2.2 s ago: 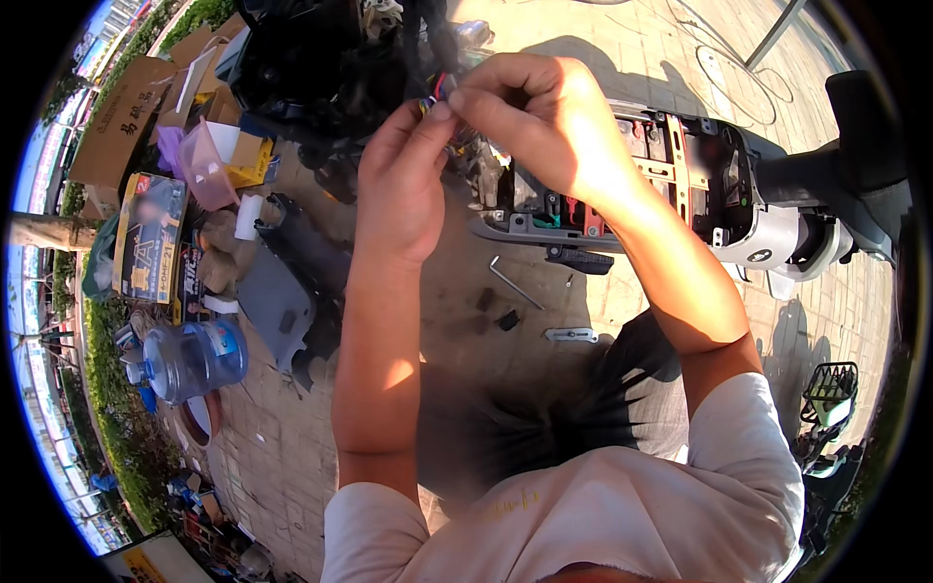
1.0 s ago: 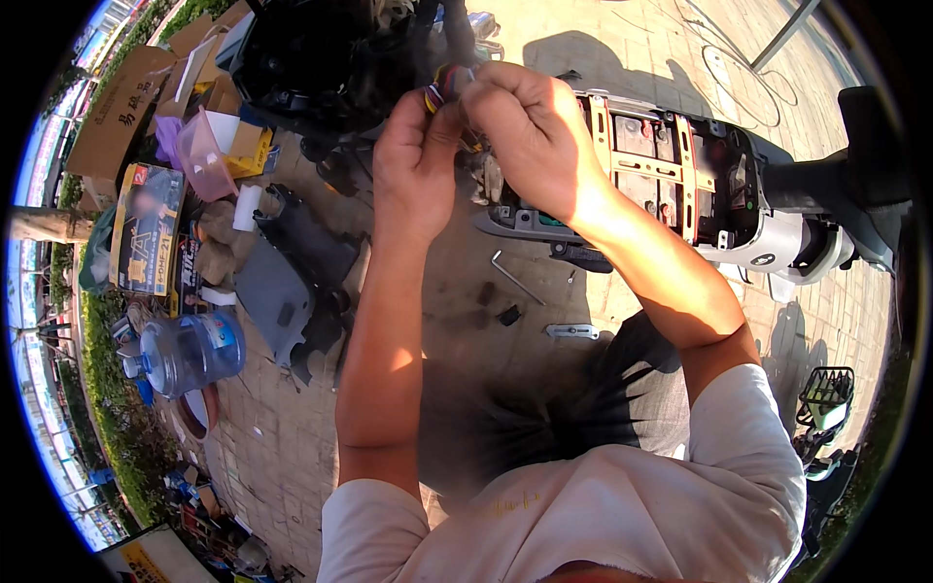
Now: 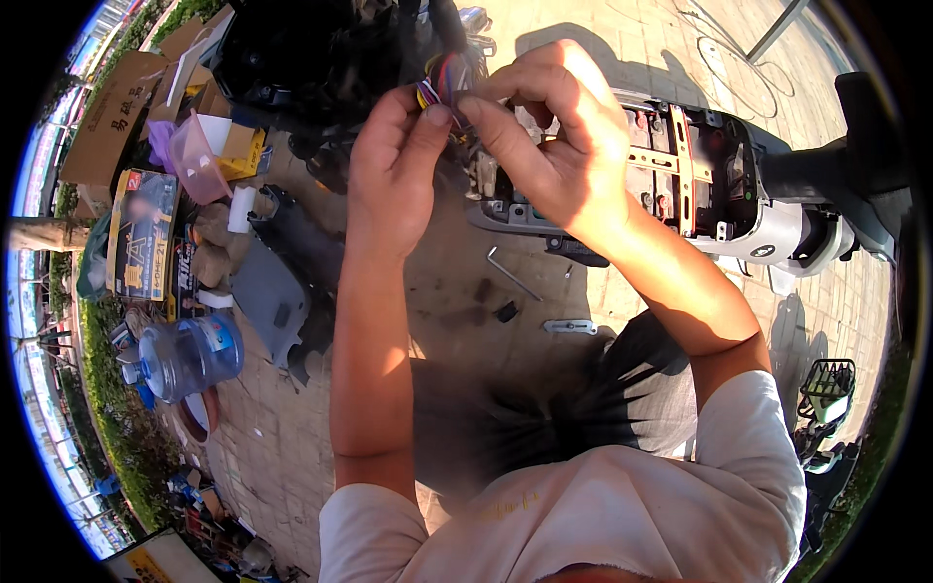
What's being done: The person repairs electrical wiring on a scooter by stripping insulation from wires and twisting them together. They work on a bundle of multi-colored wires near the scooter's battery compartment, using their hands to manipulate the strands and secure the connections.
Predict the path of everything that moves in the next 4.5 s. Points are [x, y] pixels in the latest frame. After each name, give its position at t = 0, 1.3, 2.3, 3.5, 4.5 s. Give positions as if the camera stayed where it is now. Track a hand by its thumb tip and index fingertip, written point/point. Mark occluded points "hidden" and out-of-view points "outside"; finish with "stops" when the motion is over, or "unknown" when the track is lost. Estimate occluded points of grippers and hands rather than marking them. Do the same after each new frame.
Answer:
left hand: [440, 105]/[449, 91] [439, 109]/[433, 96] [435, 108]/[437, 92] [407, 59]/[418, 46] [422, 52]/[441, 45]
right hand: [472, 106]/[482, 92] [459, 76]/[467, 102] [453, 103]/[454, 90] [458, 104]/[463, 114] [461, 97]/[463, 130]

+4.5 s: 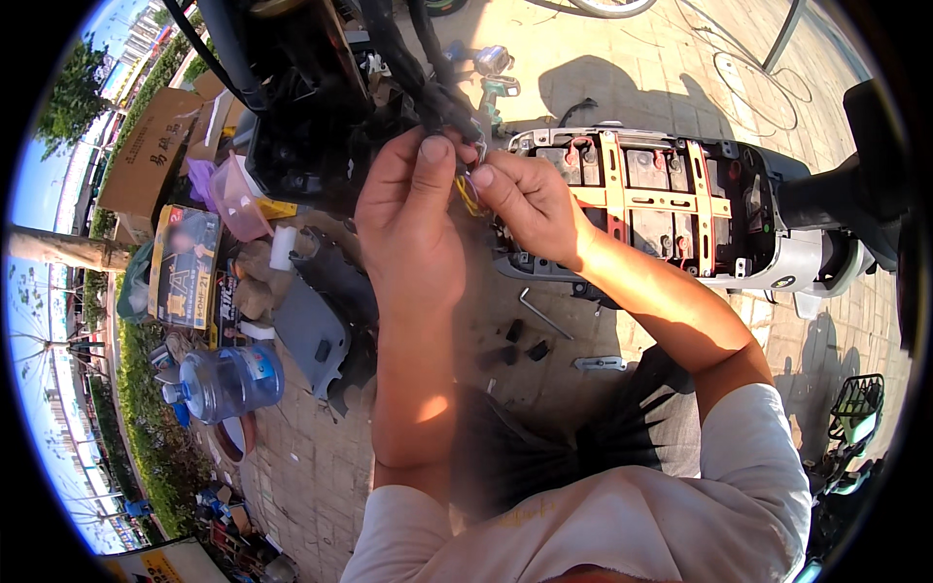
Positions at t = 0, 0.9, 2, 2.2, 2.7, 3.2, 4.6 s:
left hand: [433, 144]/[450, 131] [448, 198]/[442, 159] [475, 189]/[473, 172] [476, 192]/[475, 171] [489, 196]/[479, 173] [456, 191]/[449, 169] [438, 176]/[436, 152]
right hand: [475, 175]/[480, 201] [479, 173]/[492, 200] [495, 181]/[496, 169] [499, 186]/[494, 166] [491, 192]/[491, 173] [475, 205]/[479, 192] [468, 198]/[469, 188]

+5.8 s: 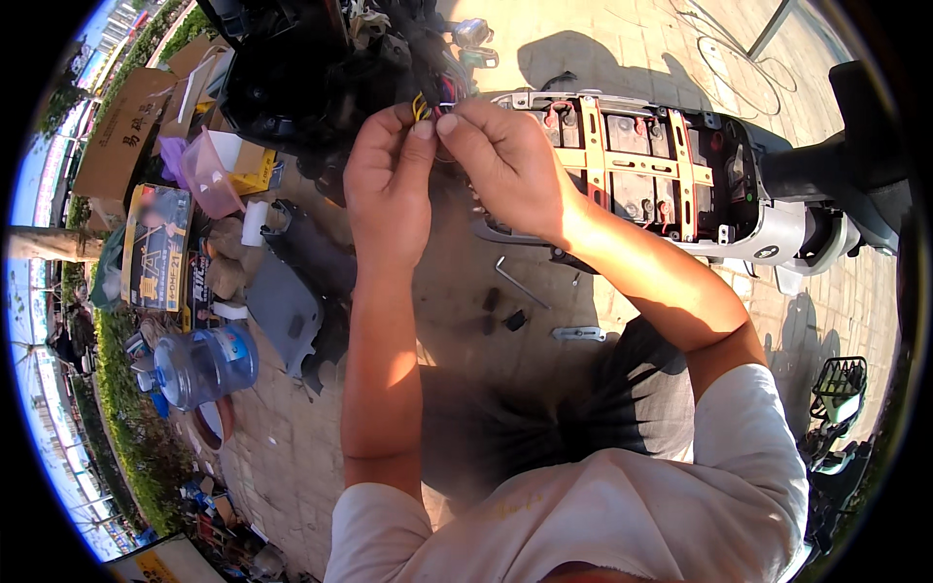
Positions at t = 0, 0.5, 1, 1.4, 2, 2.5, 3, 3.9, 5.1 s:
left hand: [424, 121]/[428, 110] [426, 127]/[430, 120] [438, 134]/[443, 120] [423, 134]/[433, 117] [427, 117]/[435, 113] [426, 118]/[429, 108] stops
right hand: [447, 128]/[453, 145] [445, 133]/[454, 151] [483, 132]/[476, 119] [469, 144]/[465, 132] [457, 130]/[458, 141] [455, 130]/[444, 134] [454, 131]/[445, 138] [460, 135]/[458, 151] [457, 139]/[453, 152]

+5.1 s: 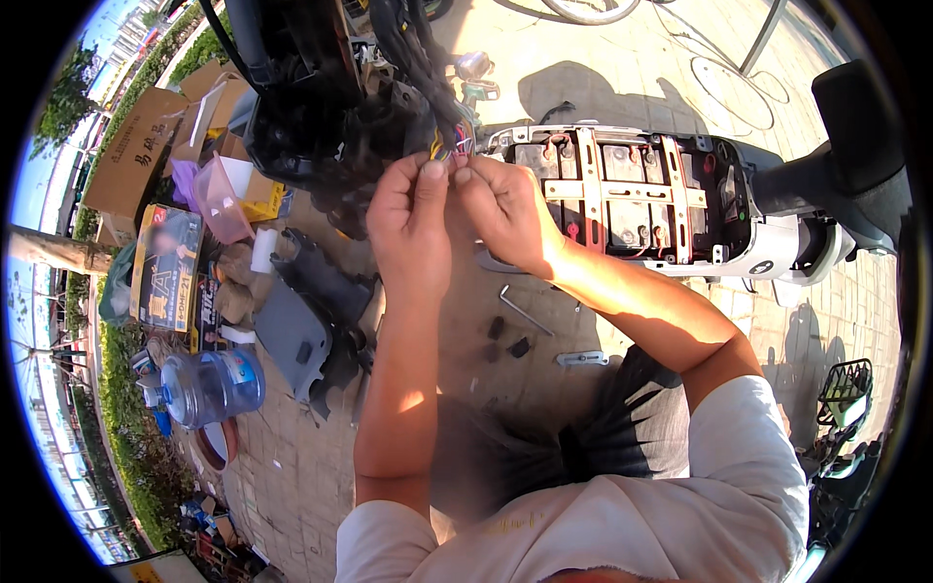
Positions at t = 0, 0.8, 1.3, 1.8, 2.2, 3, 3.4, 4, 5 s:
left hand: [433, 162]/[445, 159] [436, 164]/[442, 157] [435, 162]/[443, 155] [436, 160]/[449, 153] [437, 164]/[448, 157] [448, 168]/[447, 151] [455, 170]/[458, 164] [437, 164]/[440, 159] [432, 156]/[433, 148]
right hand: [462, 175]/[459, 186] [463, 175]/[459, 186] [462, 176]/[458, 187] [466, 166]/[459, 184] [455, 160]/[449, 180] [475, 160]/[482, 157] [467, 174]/[465, 162] [465, 162]/[466, 166] [463, 166]/[457, 181]

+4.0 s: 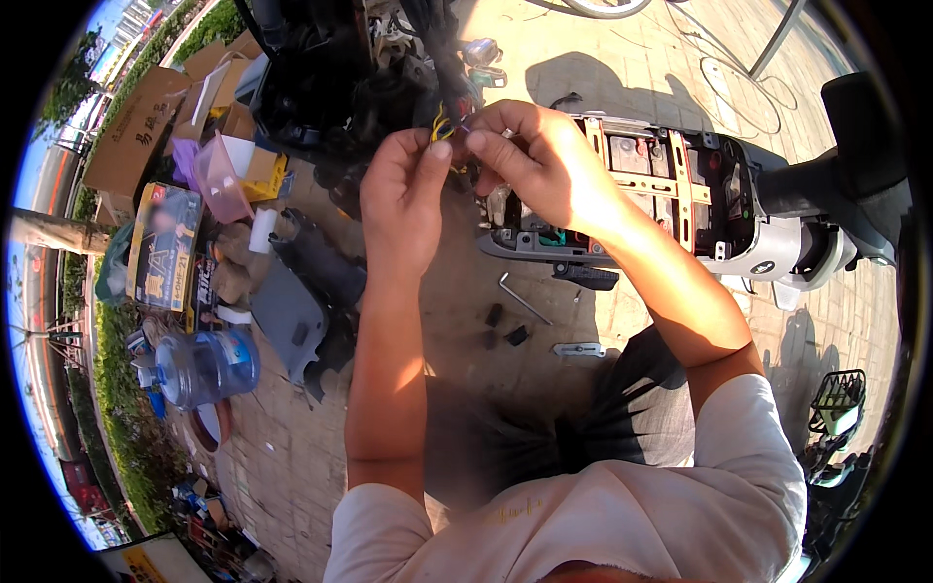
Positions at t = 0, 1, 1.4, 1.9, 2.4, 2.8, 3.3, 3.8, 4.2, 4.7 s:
left hand: [443, 143]/[446, 139] [439, 135]/[440, 127] [446, 143]/[452, 136] [447, 156]/[452, 148] [442, 155]/[445, 149] [440, 153]/[447, 144] [459, 156]/[464, 145] [449, 149]/[458, 141] [448, 151]/[454, 143] [461, 161]/[459, 147]
right hand: [472, 142]/[473, 147] [470, 146]/[463, 162] [474, 144]/[473, 160] [465, 151]/[472, 168] [470, 151]/[470, 165] [466, 155]/[466, 157] [479, 154]/[476, 144] [489, 143]/[488, 140] [490, 144]/[498, 134] [466, 155]/[458, 142]

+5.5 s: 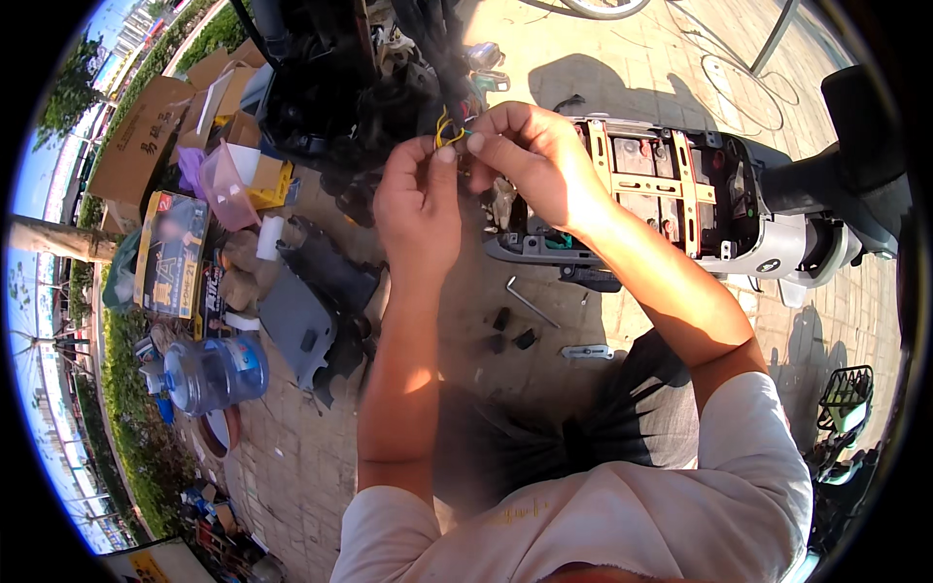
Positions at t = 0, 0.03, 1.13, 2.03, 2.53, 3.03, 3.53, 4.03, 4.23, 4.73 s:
left hand: [443, 149]/[443, 149] [443, 147]/[442, 146] [453, 149]/[447, 136] [455, 156]/[451, 142] [446, 134]/[443, 123] [432, 105]/[438, 100] [413, 107]/[426, 108] [412, 109]/[429, 110] [414, 110]/[429, 110] [379, 108]/[421, 98]
right hand: [476, 140]/[472, 146] [478, 140]/[474, 146] [474, 153]/[463, 145] [483, 149]/[483, 149] [464, 164]/[462, 169] [468, 154]/[468, 168] [463, 165]/[468, 175] [459, 181]/[475, 187] [461, 205]/[475, 199] [492, 224]/[489, 220]

